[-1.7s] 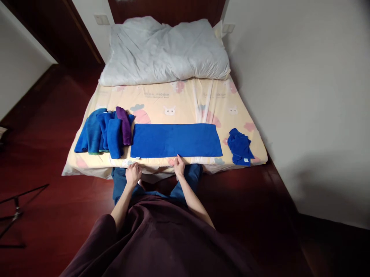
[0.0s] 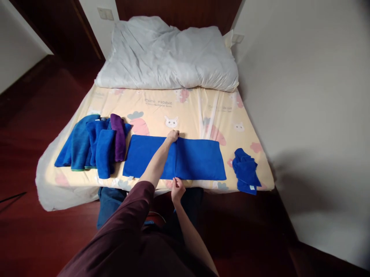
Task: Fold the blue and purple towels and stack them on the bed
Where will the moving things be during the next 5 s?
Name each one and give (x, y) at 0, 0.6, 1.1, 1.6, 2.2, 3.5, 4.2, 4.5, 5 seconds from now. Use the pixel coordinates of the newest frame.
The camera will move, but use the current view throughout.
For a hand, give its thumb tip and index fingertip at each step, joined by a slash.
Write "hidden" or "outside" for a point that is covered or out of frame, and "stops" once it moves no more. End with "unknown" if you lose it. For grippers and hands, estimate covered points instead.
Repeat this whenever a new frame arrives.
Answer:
blue towel: (175, 158) (175, 160) (178, 161) (173, 151) (137, 186) (162, 149) (162, 155) (162, 159) (162, 159)
left hand: (178, 137)/(179, 136) (178, 137)/(181, 136) (179, 129)/(180, 128) (126, 104)/(129, 94) (47, 156)/(61, 140) (130, 159)/(135, 158) (134, 171)/(137, 169) (133, 176)/(135, 175) (145, 145)/(144, 147)
right hand: (175, 180)/(174, 180) (178, 181)/(176, 181) (195, 186)/(195, 182) (245, 141)/(246, 130) (214, 180)/(215, 163) (188, 166)/(183, 166) (181, 176)/(181, 174) (181, 181)/(180, 180) (179, 154)/(181, 158)

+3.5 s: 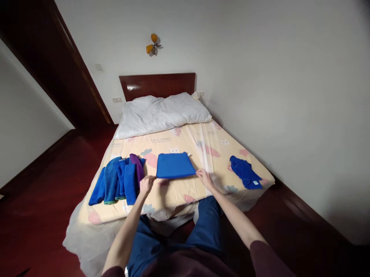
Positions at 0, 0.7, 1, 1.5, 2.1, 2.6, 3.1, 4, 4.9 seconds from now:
blue towel: (175, 165) (175, 174) (176, 177) (176, 178) (177, 181) (177, 180) (176, 177) stops
left hand: (154, 179)/(156, 178) (156, 192)/(158, 191) (157, 197)/(157, 197) (160, 170)/(160, 173) (159, 160)/(159, 162) (161, 160)/(161, 160) (160, 158)/(159, 156) (173, 170)/(170, 165) (165, 192)/(162, 185)
right hand: (198, 174)/(195, 175) (196, 188)/(195, 187) (197, 193)/(197, 192) (189, 170)/(191, 174) unknown

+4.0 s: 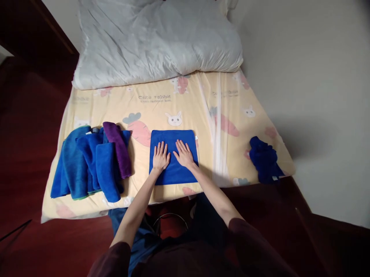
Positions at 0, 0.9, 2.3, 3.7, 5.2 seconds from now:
blue towel: (173, 157) (173, 157) (175, 163) (175, 163) (174, 166)
left hand: (169, 153)/(166, 143) (158, 184)/(153, 173) (151, 193)/(152, 186) (149, 190)/(151, 186) (149, 191)/(150, 191)
right hand: (177, 148)/(180, 139) (185, 178)/(187, 167) (200, 189)/(197, 181) (202, 188)/(197, 182) unknown

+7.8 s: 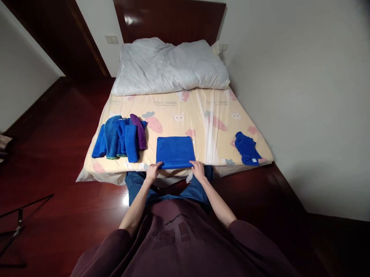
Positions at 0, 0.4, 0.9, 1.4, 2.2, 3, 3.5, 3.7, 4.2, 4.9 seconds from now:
left hand: (156, 169)/(163, 162) (157, 164)/(159, 161) (157, 161)/(157, 160) (157, 160)/(156, 161) (164, 167)/(168, 161) (159, 163)/(164, 157) (157, 170)/(163, 163) (157, 170)/(163, 163) (156, 162)/(156, 163) (156, 161)/(155, 160)
right hand: (194, 167)/(188, 162) (194, 163)/(192, 160) (193, 160)/(195, 164) (194, 160)/(194, 164) (192, 166)/(189, 160) (193, 162)/(189, 156) (194, 168)/(189, 162) (194, 167)/(189, 162) (193, 159)/(193, 161) (193, 157)/(193, 158)

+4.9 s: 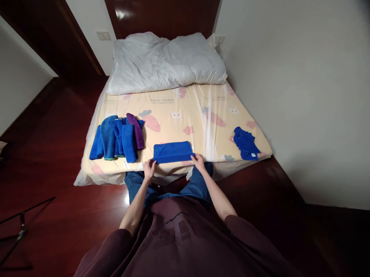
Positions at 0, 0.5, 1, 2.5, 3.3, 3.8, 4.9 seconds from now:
left hand: (154, 160)/(153, 159) (167, 170)/(169, 160) (165, 163)/(167, 154) (154, 157)/(153, 156) (153, 155)/(151, 152) (169, 165)/(169, 155) unknown
right hand: (192, 154)/(192, 155) (184, 166)/(183, 158) (186, 161)/(183, 153) (189, 152)/(189, 151) (188, 149)/(188, 145) (175, 159)/(173, 151) (187, 154)/(183, 147)

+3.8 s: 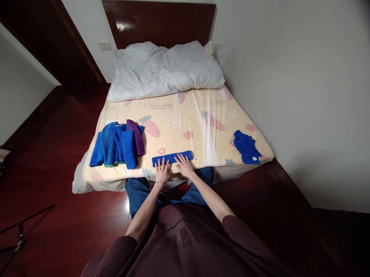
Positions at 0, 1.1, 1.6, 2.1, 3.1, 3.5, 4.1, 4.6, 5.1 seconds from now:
blue towel: (172, 158) (173, 159) (170, 154) (167, 148) (140, 148) (142, 152) (140, 152) (141, 149) (147, 144)
right hand: (176, 165)/(174, 157) (188, 159)/(184, 152) unknown

